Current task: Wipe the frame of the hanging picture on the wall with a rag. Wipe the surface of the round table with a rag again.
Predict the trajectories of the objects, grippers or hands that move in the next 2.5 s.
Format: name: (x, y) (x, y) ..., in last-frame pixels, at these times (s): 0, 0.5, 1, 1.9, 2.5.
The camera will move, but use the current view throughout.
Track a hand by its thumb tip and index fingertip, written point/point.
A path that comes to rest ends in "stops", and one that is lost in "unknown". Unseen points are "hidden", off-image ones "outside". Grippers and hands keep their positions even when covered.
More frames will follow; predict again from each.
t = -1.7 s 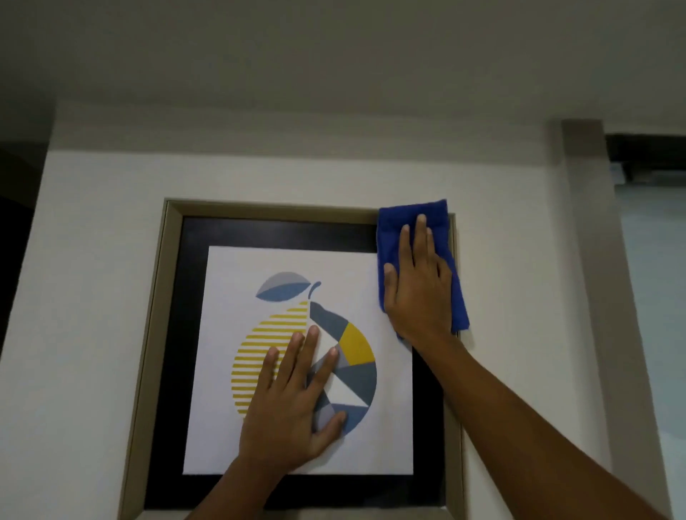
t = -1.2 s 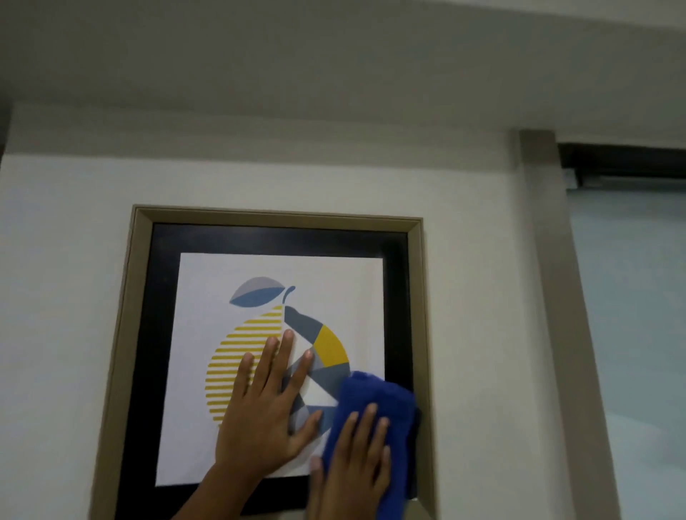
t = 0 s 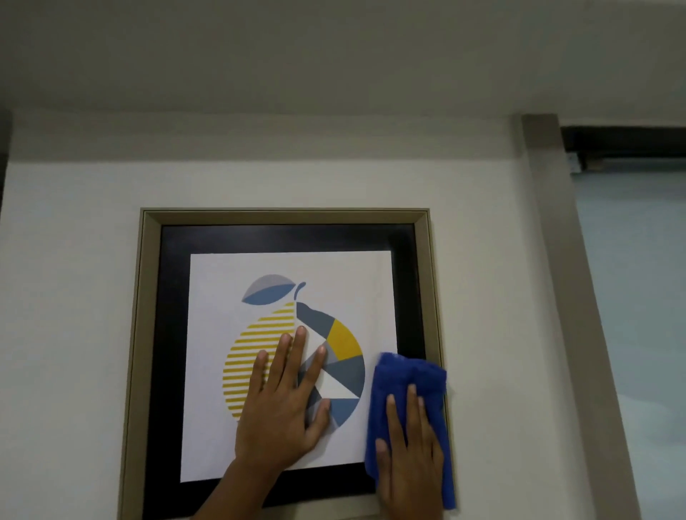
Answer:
blue rag: (409, 427) (401, 275) (411, 385) (455, 453) outside
left hand: (327, 397)/(316, 342) (330, 399)/(316, 346) (326, 398)/(316, 344) (436, 481)/(419, 414) outside
right hand: (382, 424)/(398, 384) (373, 278)/(389, 245) (379, 370)/(396, 332) outside/(441, 460) outside

